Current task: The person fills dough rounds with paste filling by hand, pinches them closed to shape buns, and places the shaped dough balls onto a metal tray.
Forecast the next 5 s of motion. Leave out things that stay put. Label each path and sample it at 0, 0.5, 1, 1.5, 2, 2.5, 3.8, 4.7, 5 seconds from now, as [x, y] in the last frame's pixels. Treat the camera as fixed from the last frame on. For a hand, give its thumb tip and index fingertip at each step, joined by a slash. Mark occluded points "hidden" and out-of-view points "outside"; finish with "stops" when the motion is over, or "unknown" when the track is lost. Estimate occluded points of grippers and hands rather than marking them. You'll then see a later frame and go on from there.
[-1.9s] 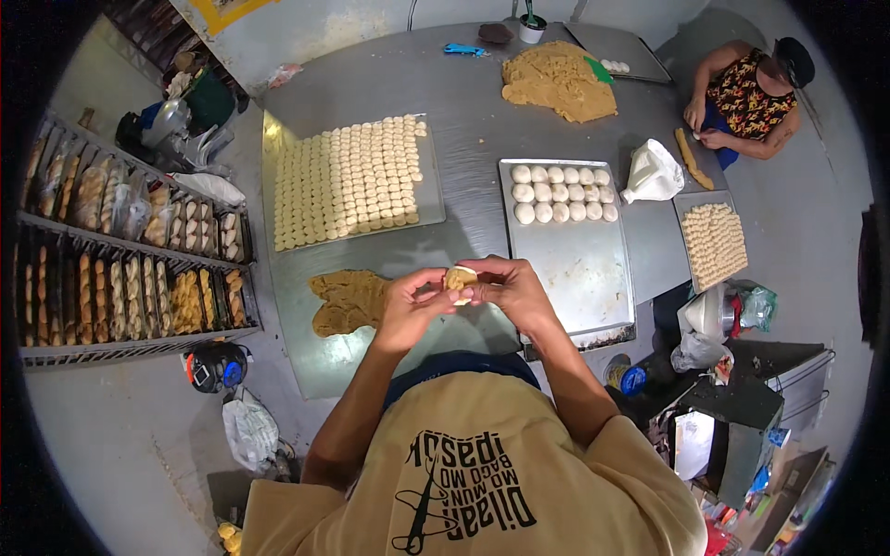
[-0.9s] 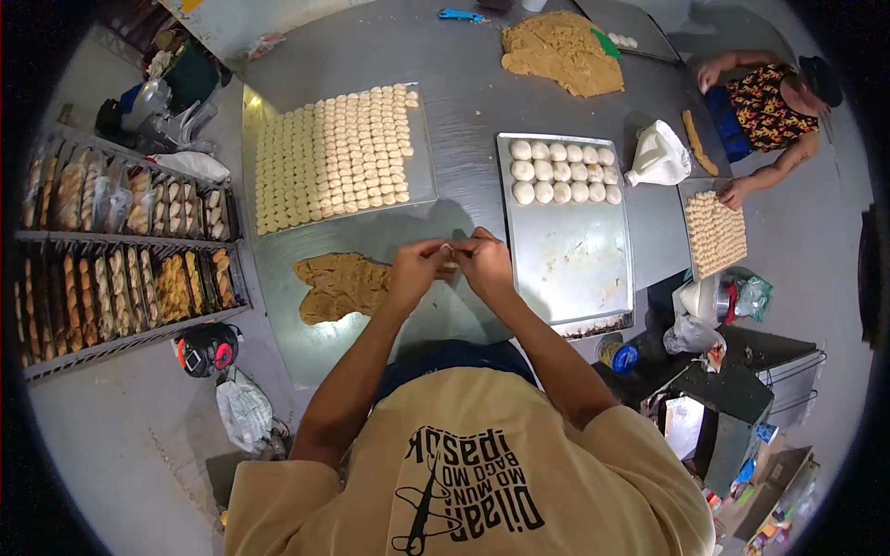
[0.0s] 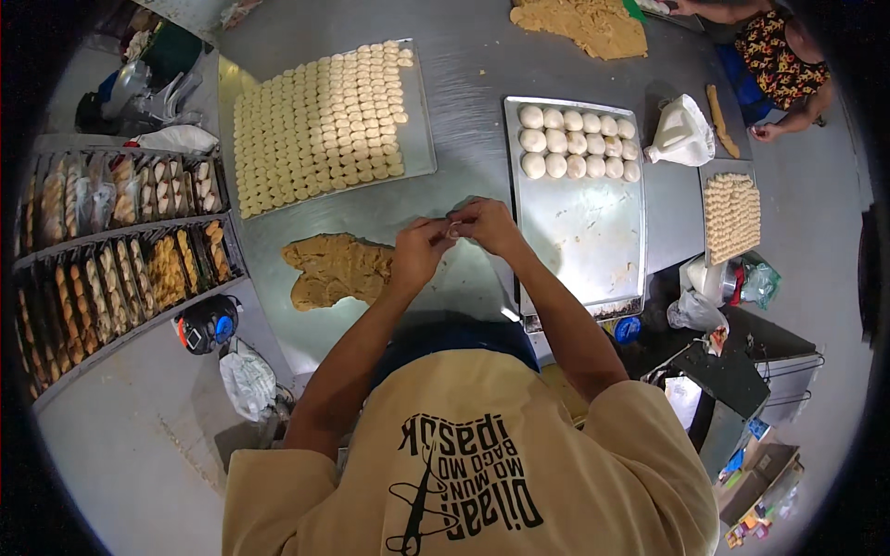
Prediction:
white dough round with filling: [453, 229] [443, 231] [448, 231] [445, 239] [442, 247] [534, 192] stops
white dough round: hidden hidden hidden hidden hidden hidden [378, 216] [347, 299] [345, 299]
left hand: [451, 240]/[450, 222] [446, 230]/[447, 218] [439, 246]/[446, 228] [403, 259]/[407, 240] [400, 284]/[401, 277] [481, 264]/[481, 261] [350, 232]/[369, 233] [348, 303]/[351, 293] [342, 299]/[345, 290]
right hand: [453, 230]/[453, 220] [452, 242]/[446, 205] [463, 236]/[456, 225] [423, 200]/[436, 165] [447, 257]/[448, 242] [543, 210]/[554, 199] [398, 225]/[388, 210] [401, 283]/[393, 260] [416, 271]/[420, 259]

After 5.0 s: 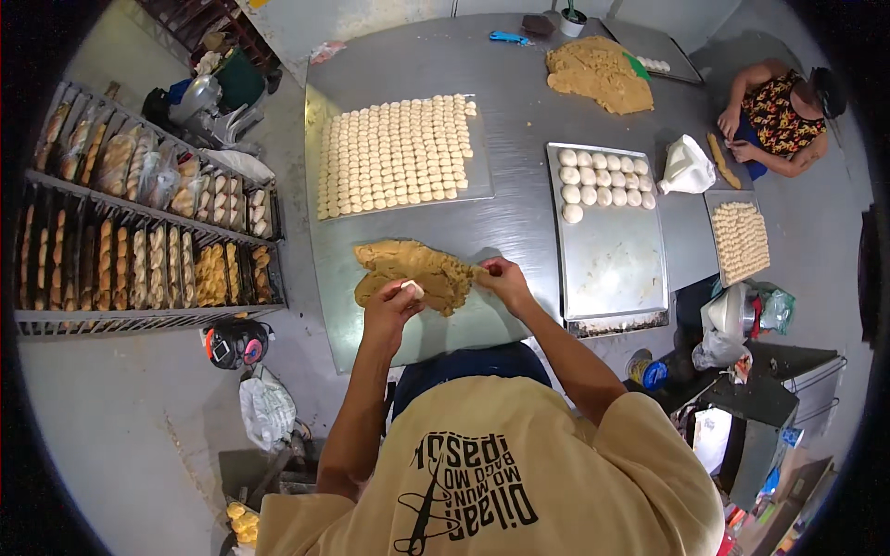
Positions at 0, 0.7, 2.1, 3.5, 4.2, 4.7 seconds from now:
white dough round: [413, 289] [411, 289] [460, 281] [454, 271] [436, 268] [400, 276]
lump of brown paste filling: hidden hidden [509, 262] [474, 264] [455, 269] [468, 263]
left hand: [411, 287]/[413, 282] [410, 284]/[411, 283] [460, 285]/[463, 280] [458, 265]/[459, 270] [427, 257]/[437, 261] [398, 272]/[403, 274]
right hand: [474, 278]/[477, 270] [463, 294]/[461, 279] [513, 244]/[500, 241] [478, 274]/[470, 255] [461, 267]/[458, 245] [452, 277]/[448, 267]

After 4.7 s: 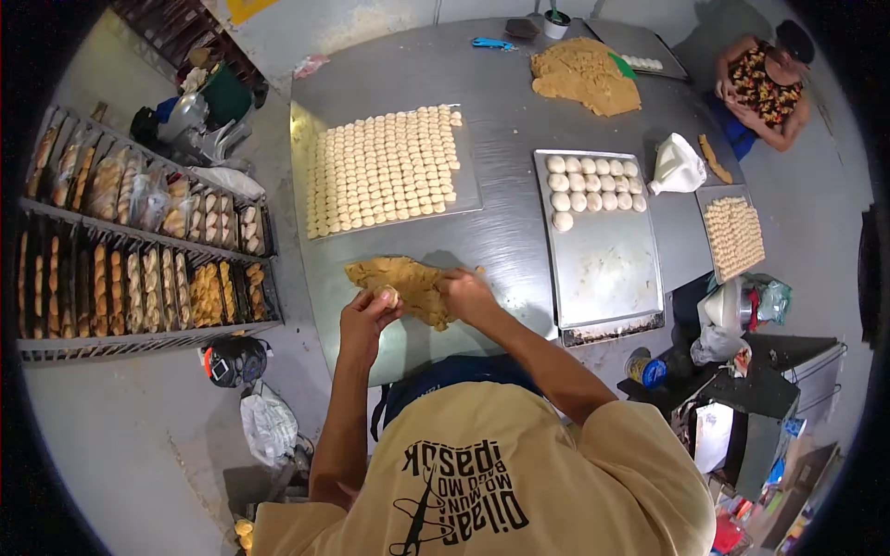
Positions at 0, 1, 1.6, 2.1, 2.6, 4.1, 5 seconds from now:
white dough round: [389, 296] [484, 265] [490, 263] [489, 258] [488, 264] [495, 273] [494, 269]
lump of brown paste filling: [456, 280] [482, 266] [489, 263] [490, 258] [487, 263] hidden hidden
left hand: [386, 292]/[392, 294] [484, 275]/[488, 260] [487, 271]/[489, 265] [478, 258]/[482, 255] [488, 267]/[491, 257] [498, 275]/[497, 260] [485, 289]/[493, 276]
right hand: [442, 293]/[438, 283] [492, 274]/[484, 263] [493, 271]/[489, 256] [494, 267]/[493, 246] [495, 262]/[491, 253] [498, 267]/[498, 260] [499, 272]/[495, 242]

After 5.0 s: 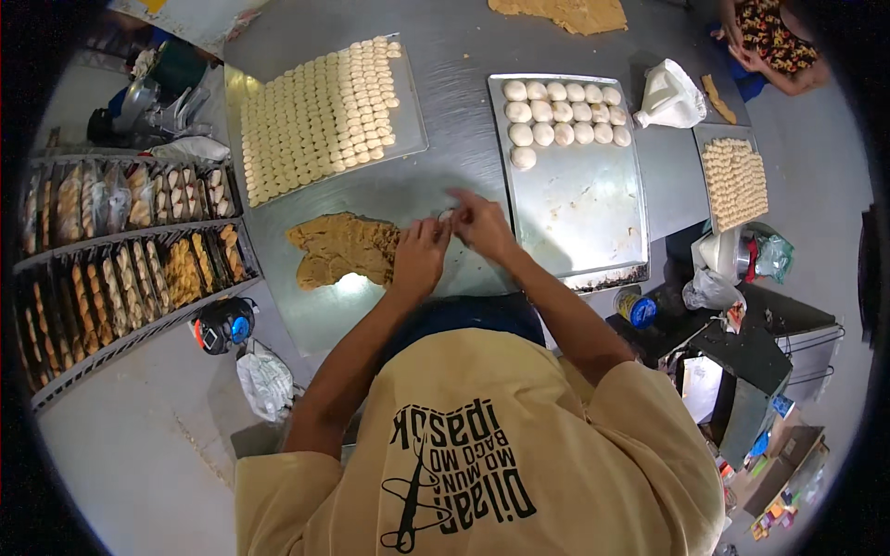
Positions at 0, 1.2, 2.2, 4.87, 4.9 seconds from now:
white dough round: [448, 218] [546, 176] [547, 150] [548, 160] [548, 160]
left hand: [437, 241]/[447, 226] [470, 219]/[470, 216] [494, 179]/[493, 173] [342, 276]/[344, 270] [341, 277]/[344, 270]
right hand: [454, 220]/[446, 188] [541, 185]/[545, 172] [548, 152]/[551, 152] [409, 268]/[405, 255] [410, 271]/[404, 260]

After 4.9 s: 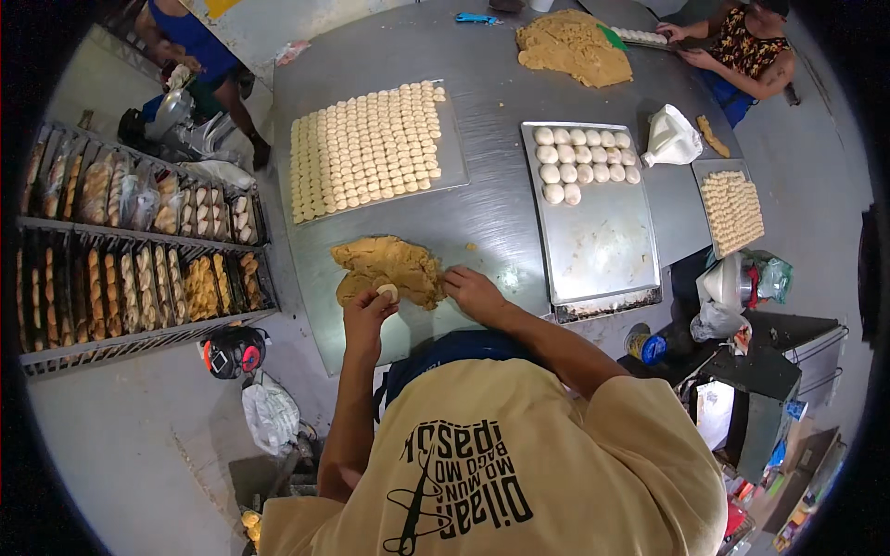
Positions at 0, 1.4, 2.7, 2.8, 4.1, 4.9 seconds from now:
white dough round: [388, 293] [445, 273] [449, 254] [443, 248] [470, 244] [484, 255]
lump of brown paste filling: hidden [541, 251] [493, 231] [488, 229] [468, 249] [486, 258]
left hand: [387, 292]/[388, 288] [446, 271]/[449, 268] [447, 252]/[451, 246] [442, 244]/[447, 239] [469, 253]/[471, 232] [475, 256]/[475, 238]
right hand: [449, 294]/[444, 283] [547, 236]/[532, 236] [492, 209]/[494, 234] [483, 234]/[481, 228] [484, 253]/[480, 232] [495, 250]/[491, 226]

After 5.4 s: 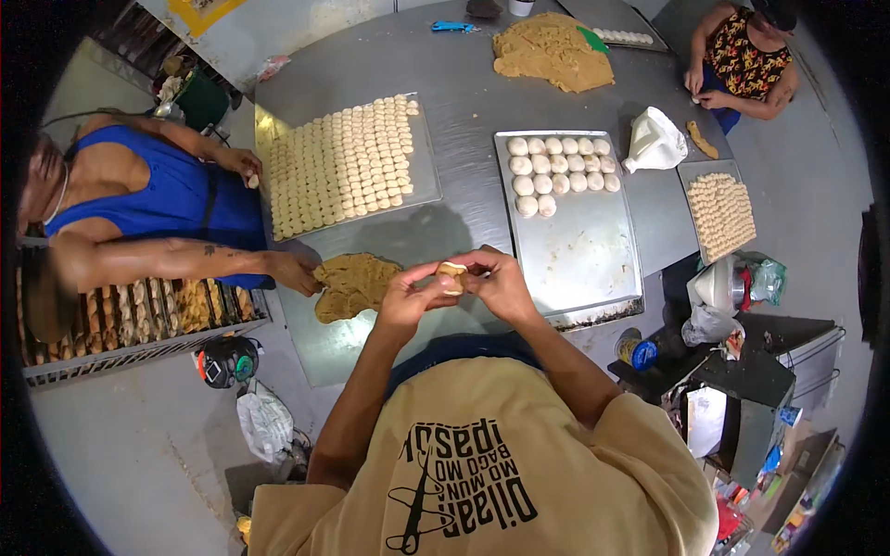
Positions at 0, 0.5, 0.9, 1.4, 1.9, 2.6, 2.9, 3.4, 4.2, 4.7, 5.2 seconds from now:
white dough round: [452, 275] [453, 270] [447, 273] [456, 269] [460, 266] [467, 271] [466, 269] [466, 265] [462, 267] [572, 208] [561, 203]
left hand: [446, 278]/[452, 264] [442, 268]/[448, 263] [443, 264]/[446, 266] [453, 274]/[453, 264] [459, 277]/[455, 264] [457, 282]/[461, 265] [460, 274]/[464, 266] [454, 286]/[469, 268] [412, 304]/[416, 297] [481, 275]/[482, 273] [523, 268]/[524, 266]
right hand: [460, 279]/[454, 259] [455, 270]/[453, 259] [452, 274]/[445, 264] [455, 270]/[455, 265] [462, 269]/[458, 262] [472, 276]/[469, 253] [470, 277]/[468, 267] [471, 267]/[472, 261] [466, 273]/[465, 252] [576, 212]/[578, 200] [569, 207]/[572, 200]

